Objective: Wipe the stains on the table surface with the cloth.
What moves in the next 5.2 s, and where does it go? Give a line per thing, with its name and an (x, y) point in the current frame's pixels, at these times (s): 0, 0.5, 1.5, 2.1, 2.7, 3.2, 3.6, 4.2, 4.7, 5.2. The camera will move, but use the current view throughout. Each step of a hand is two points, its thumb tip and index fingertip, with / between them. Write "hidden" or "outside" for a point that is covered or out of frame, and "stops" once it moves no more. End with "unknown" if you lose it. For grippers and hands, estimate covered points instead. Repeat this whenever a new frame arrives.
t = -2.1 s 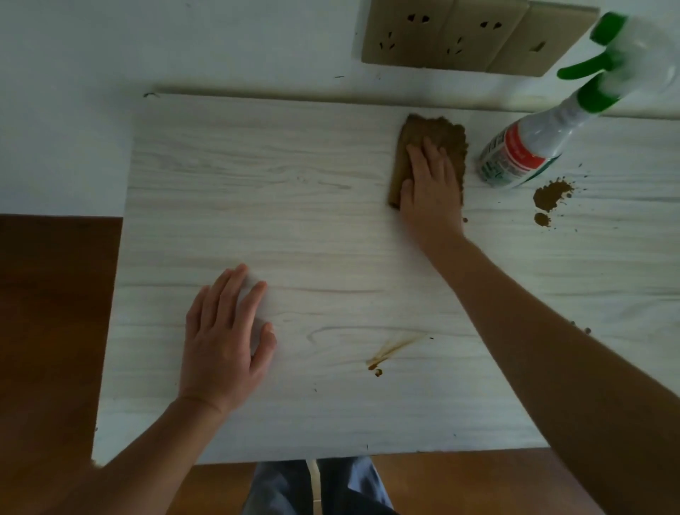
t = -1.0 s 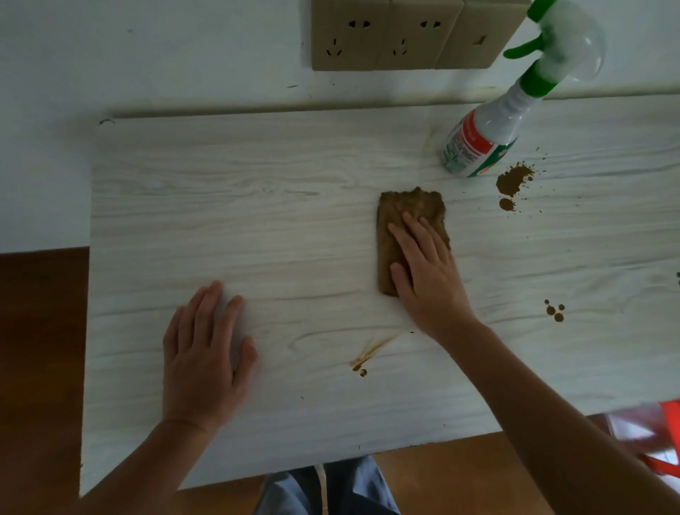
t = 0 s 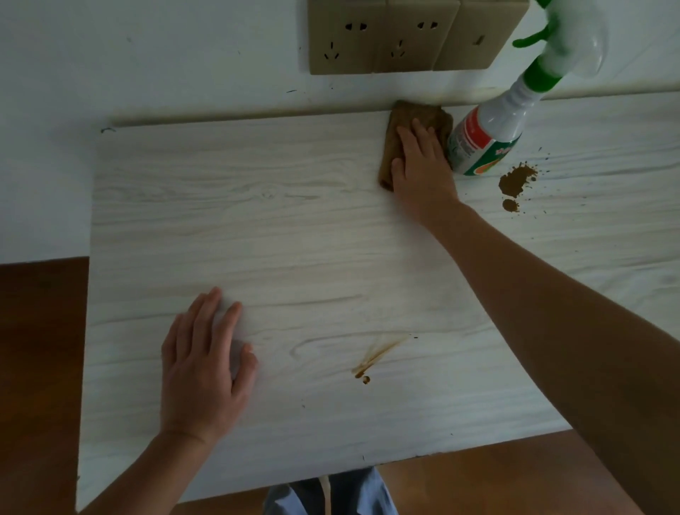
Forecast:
brown cleaning cloth: (415, 147) (388, 195) (360, 206) (333, 338) (357, 342) (383, 350) (262, 379) (307, 359) (265, 390) (482, 327)
left hand: (244, 343)/(230, 307) (245, 343)/(230, 306) (245, 343)/(231, 304) (244, 343)/(232, 305) (244, 346)/(232, 308) (196, 396)/(192, 351) (197, 392)/(192, 347) (195, 392)/(191, 348) (198, 392)/(192, 346) (353, 358)/(343, 322)
right hand: (397, 159)/(404, 128) (375, 224)/(368, 190) (354, 234)/(344, 201) (321, 380)/(308, 333) (330, 370)/(338, 322) (366, 371)/(371, 326) (243, 419)/(239, 367) (281, 392)/(288, 345) (249, 428)/(247, 378) (467, 354)/(467, 311)

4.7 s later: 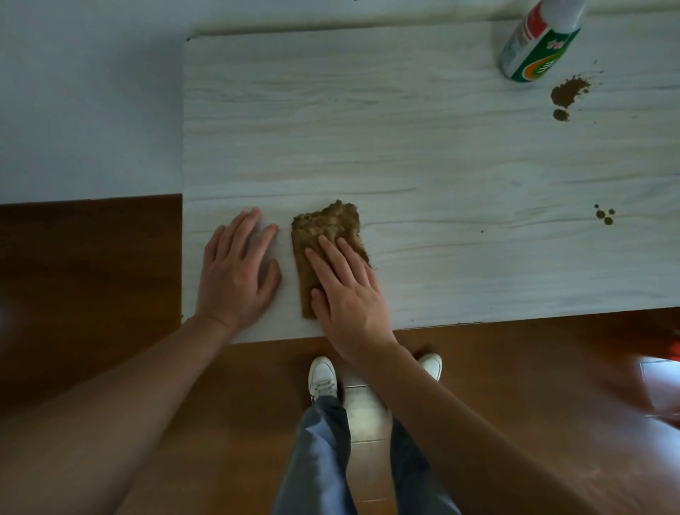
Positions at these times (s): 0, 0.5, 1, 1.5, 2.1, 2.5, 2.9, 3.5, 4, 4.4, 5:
brown cleaning cloth: (330, 258) (525, 218) (570, 212) (632, 177) (655, 180) (596, 215) (603, 179) (603, 161) (602, 159) (600, 160) (597, 167)
white and green spray bottle: (549, 27) (549, 27) (549, 27) (549, 27) (549, 27) (549, 27) (549, 27) (549, 27) (549, 27) (549, 27) outside
left hand: (274, 259)/(267, 223) (406, 239)/(397, 211) (479, 206)/(464, 175) stops
right hand: (317, 286)/(315, 248) (508, 242)/(511, 206) (546, 235)/(554, 201) (603, 196)/(616, 163) (629, 199)/(642, 167) (572, 242)/(572, 209) (582, 198)/(588, 164) (578, 179)/(587, 146) (577, 181)/(587, 146) (577, 181)/(585, 147) (542, 69)/(566, 35)

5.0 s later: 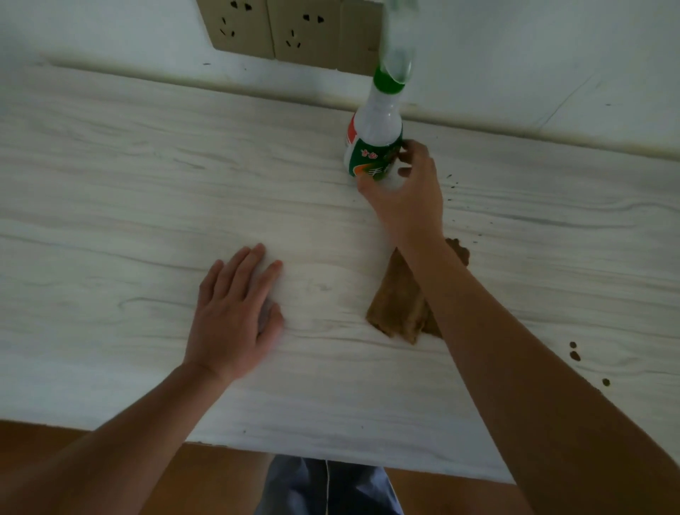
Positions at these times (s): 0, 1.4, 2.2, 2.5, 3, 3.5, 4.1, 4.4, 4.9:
brown cleaning cloth: (414, 290) (419, 281) (368, 165) (339, 224) (377, 211) (371, 140) (357, 136) (332, 201) (353, 134)
white and green spray bottle: (382, 109) (224, 91) stops
right hand: (356, 175)/(399, 144) (394, 293)/(409, 257) (346, 184)/(360, 154) (336, 255)/(335, 218) (369, 233)/(362, 200) (351, 155)/(356, 126) (340, 146)/(344, 115) (325, 233)/(315, 196) (333, 144)/(339, 113)

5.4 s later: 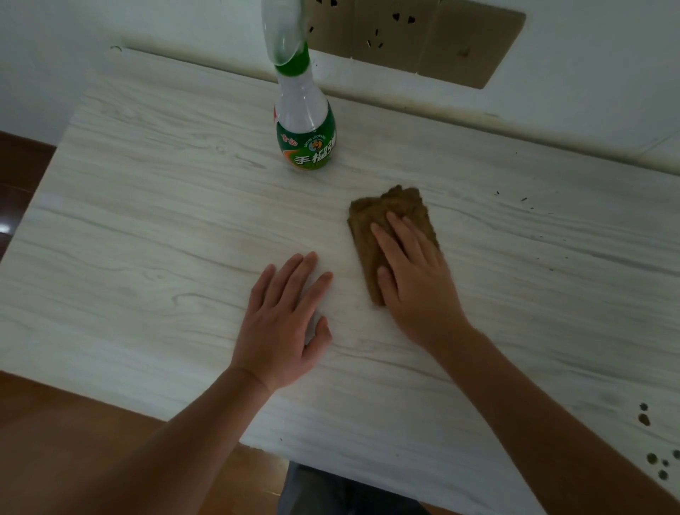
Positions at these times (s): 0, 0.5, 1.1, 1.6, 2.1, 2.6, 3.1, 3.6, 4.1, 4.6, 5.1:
brown cleaning cloth: (395, 243) (386, 164) (427, 160) (442, 219) (477, 236) (572, 276) (597, 193) (530, 187) (478, 183) (508, 163) (433, 246)
left hand: (322, 318)/(323, 272) (322, 318)/(323, 273) (321, 318)/(322, 273) (322, 317)/(323, 273) (323, 318)/(321, 273) (383, 302)/(372, 261) (407, 306)/(400, 261) (405, 305)/(400, 260) (406, 305)/(401, 259) (406, 304)/(401, 261) (392, 300)/(387, 270)
right hand: (382, 265)/(380, 226) (368, 185)/(371, 153) (406, 176)/(417, 141) (431, 240)/(432, 201) (456, 258)/(460, 221) (549, 291)/(567, 251) (570, 201)/(591, 171) (518, 209)/(524, 175) (465, 206)/(458, 173) (492, 173)/(496, 140) (432, 274)/(415, 235)

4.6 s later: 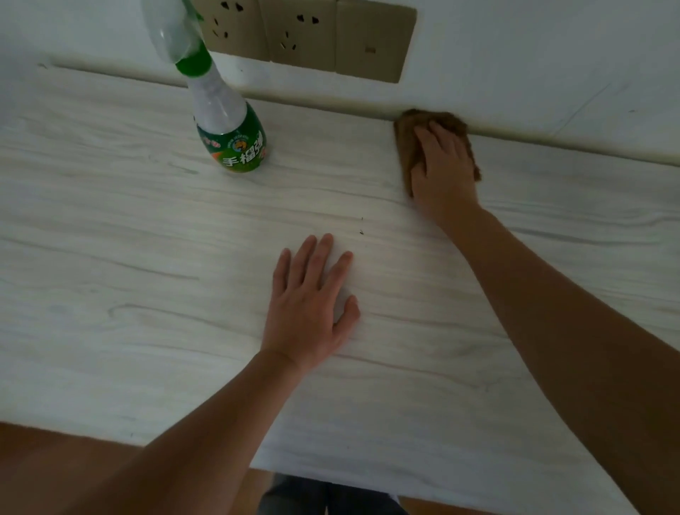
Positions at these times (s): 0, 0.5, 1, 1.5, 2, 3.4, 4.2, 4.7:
brown cleaning cloth: (435, 152) (369, 235) (311, 400) (322, 278) (245, 395) (151, 406) (269, 416) (540, 441)
left hand: (348, 295)/(341, 253) (329, 290)/(325, 263) (129, 361)/(128, 318) (129, 360)/(129, 318) (127, 360)/(126, 318) (30, 383)/(33, 335) (186, 398)/(197, 355) (396, 390)/(396, 346)
right hand: (420, 162)/(422, 131) (371, 263)/(353, 227) (300, 432)/(294, 376) (310, 299)/(312, 258) (245, 428)/(238, 376) (131, 440)/(137, 387) (278, 442)/(294, 393) (554, 478)/(576, 433)

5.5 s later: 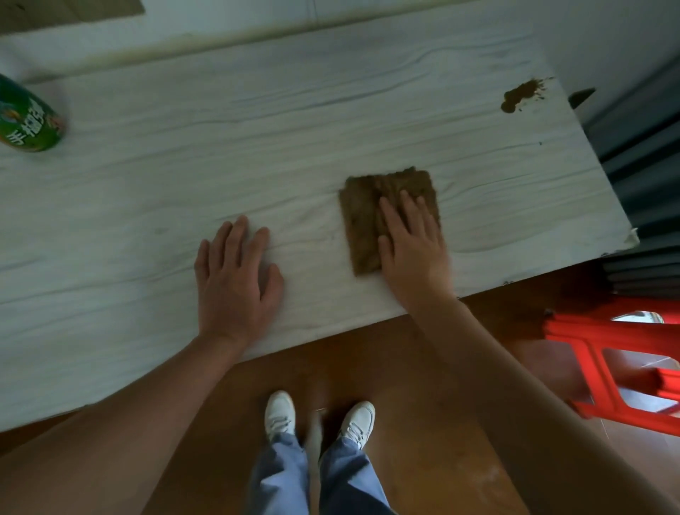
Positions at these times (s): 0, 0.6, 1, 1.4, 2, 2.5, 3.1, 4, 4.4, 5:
brown cleaning cloth: (391, 220) (331, 273) (371, 203) (379, 164) (362, 217) (323, 109) (227, 89) (354, 49) (254, 99) (364, 51)
left hand: (270, 265)/(259, 231) (271, 265)/(259, 231) (268, 265)/(257, 231) (270, 264)/(257, 231) (262, 251)/(243, 220) (236, 226)/(212, 200) stops
right hand: (383, 235)/(389, 197) (319, 299)/(320, 259) (361, 221)/(366, 184) (364, 188)/(368, 151) (352, 240)/(348, 200) (312, 126)/(313, 91) (222, 103)/(220, 71) (351, 63)/(355, 35) (251, 122)/(241, 94) (362, 68)/(365, 42)

